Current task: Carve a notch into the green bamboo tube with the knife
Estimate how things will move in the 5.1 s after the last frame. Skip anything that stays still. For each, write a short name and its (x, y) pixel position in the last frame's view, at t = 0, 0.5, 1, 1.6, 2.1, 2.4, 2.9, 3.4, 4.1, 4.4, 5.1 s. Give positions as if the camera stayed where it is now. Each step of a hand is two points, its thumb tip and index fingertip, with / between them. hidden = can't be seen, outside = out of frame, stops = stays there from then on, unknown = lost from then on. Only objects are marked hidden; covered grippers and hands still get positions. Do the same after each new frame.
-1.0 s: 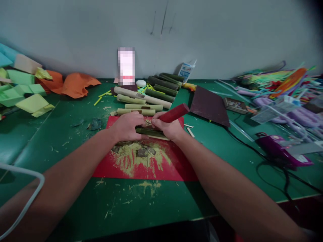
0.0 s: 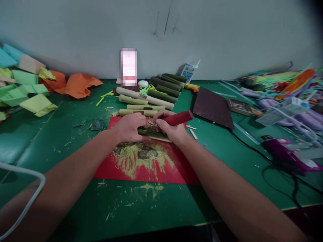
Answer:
red-handled carving knife: (175, 120) (174, 120) (177, 121) (174, 120) (177, 119) (174, 120) (175, 119) (168, 121) (170, 120) (175, 120) (170, 120)
right hand: (153, 120)/(155, 122) (154, 121)/(160, 125) (155, 120)/(160, 124) (154, 121)/(159, 125) (156, 118)/(159, 122) (153, 121)/(158, 124) (153, 120)/(157, 123) (146, 122)/(151, 123) (149, 122)/(155, 124) (151, 120)/(156, 122) (150, 122)/(155, 125)

